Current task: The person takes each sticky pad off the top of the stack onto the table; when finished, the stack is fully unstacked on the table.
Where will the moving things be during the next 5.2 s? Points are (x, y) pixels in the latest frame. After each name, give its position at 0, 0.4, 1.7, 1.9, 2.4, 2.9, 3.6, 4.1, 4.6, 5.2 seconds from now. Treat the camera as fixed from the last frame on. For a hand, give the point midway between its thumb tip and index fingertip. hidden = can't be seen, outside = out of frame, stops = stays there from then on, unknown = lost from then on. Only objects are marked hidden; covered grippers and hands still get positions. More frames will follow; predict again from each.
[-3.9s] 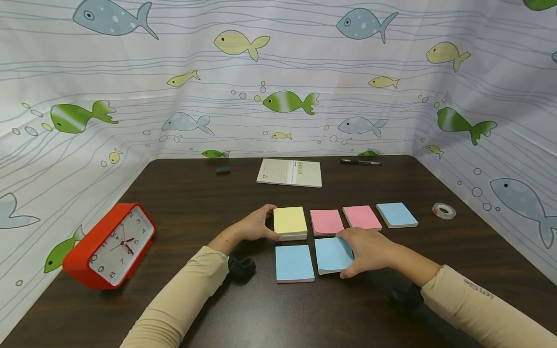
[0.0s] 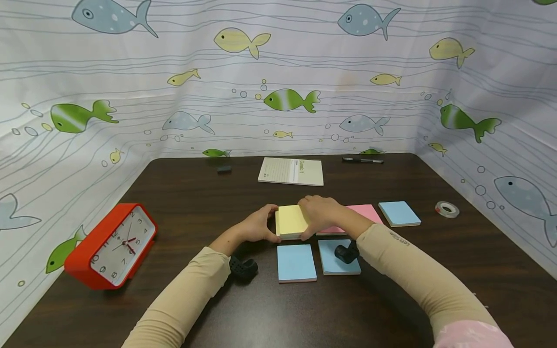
yellow sticky note pad: (293, 219) (301, 219) (332, 232) (339, 237) (359, 243) (377, 247) (383, 258) (384, 266) stops
right hand: (296, 224) (302, 223) (331, 235) (338, 240) (356, 245) (373, 247) (380, 256) (370, 246) (336, 232) (301, 224)

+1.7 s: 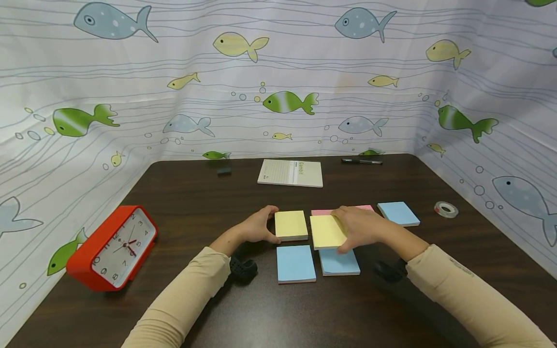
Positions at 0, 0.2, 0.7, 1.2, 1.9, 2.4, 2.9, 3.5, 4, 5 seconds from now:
yellow sticky note pad: (329, 231) (336, 236) (356, 242) (373, 245) (378, 256) (379, 263) stops
right hand: (330, 236) (336, 240) (355, 245) (372, 247) (379, 256) (369, 247) (335, 233) (300, 225) (298, 231) (296, 226)

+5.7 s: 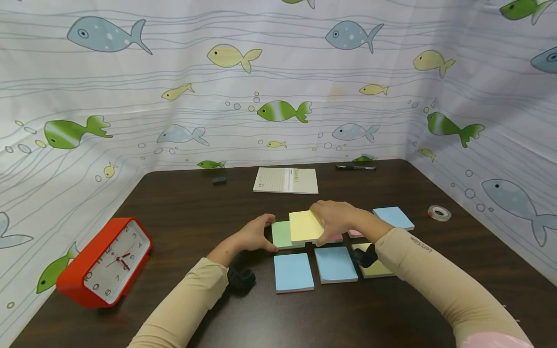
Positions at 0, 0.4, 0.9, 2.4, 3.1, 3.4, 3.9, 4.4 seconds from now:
yellow sticky note pad: (306, 225) (321, 227) (334, 230) (379, 241) (407, 248) (416, 250) stops
right hand: (309, 229) (323, 230) (336, 234) (383, 243) (412, 252) (422, 254) (428, 258) (427, 257)

